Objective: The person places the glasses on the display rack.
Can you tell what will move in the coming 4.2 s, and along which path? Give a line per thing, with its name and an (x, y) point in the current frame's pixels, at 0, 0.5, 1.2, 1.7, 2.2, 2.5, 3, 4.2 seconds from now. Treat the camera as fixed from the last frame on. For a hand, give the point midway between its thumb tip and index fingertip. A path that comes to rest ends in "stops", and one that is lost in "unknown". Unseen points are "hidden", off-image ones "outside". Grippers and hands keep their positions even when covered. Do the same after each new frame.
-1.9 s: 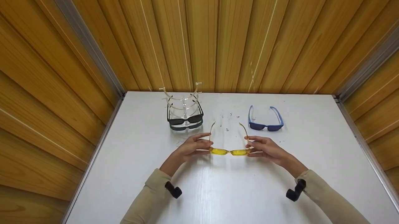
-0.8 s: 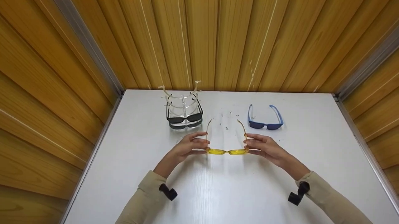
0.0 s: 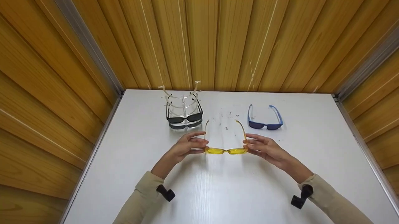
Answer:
yellow-lensed glasses: (226, 151) (228, 149) (228, 146) (224, 145) (217, 144) (212, 145) (208, 144) (198, 139)
left hand: (209, 141) (210, 140) (209, 136) (205, 136) (197, 136) (192, 136) (188, 136) (178, 132)
right hand: (250, 143) (252, 142) (254, 139) (250, 137) (243, 136) (238, 135) (233, 133) (222, 128)

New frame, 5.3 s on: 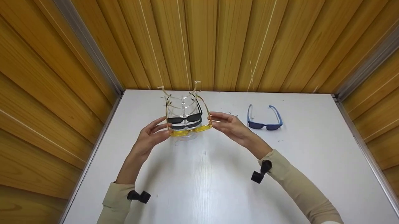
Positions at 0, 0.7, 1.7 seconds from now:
yellow-lensed glasses: (191, 130) (186, 123) (186, 114)
left hand: (171, 127) (167, 121) (168, 111)
right hand: (215, 121) (211, 114) (208, 106)

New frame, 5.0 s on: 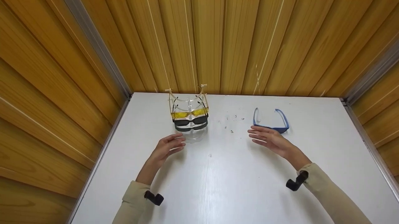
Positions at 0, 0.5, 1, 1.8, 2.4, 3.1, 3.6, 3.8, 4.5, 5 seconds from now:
blue-framed sunglasses: (271, 128) (271, 128) (271, 128) (271, 128) (271, 128) (271, 128) (270, 129) (270, 130) (267, 139) (263, 146)
left hand: (185, 140) (199, 141) (210, 139) (238, 131) (245, 127) (253, 122) (255, 123) (255, 124) (251, 129) (246, 134)
right hand: (256, 133) (272, 137) (286, 139) (300, 137) (299, 132) (291, 127) (292, 129) (292, 131) (289, 137) (283, 143)

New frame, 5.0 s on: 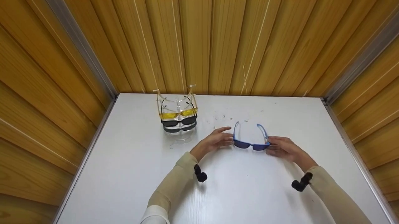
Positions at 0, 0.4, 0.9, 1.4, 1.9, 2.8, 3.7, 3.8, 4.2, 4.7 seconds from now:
blue-framed sunglasses: (251, 145) (246, 147) (239, 151) (235, 156) (233, 158) (228, 156) (226, 150) (225, 150) stops
left hand: (235, 134) (230, 137) (224, 141) (220, 145) (218, 147) (211, 145) (208, 140) (208, 140) (207, 138) (205, 136)
right hand: (269, 142) (265, 143) (259, 146) (256, 151) (253, 152) (249, 146) (248, 142) stops

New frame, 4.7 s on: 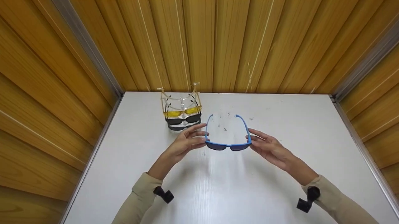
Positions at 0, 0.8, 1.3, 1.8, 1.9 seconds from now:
blue-framed sunglasses: (228, 146) (224, 139) (218, 133) (211, 126) (210, 125)
left hand: (209, 134) (203, 128) (197, 122) (189, 117) (187, 116)
right hand: (254, 139) (251, 131) (245, 124) (238, 118) (236, 117)

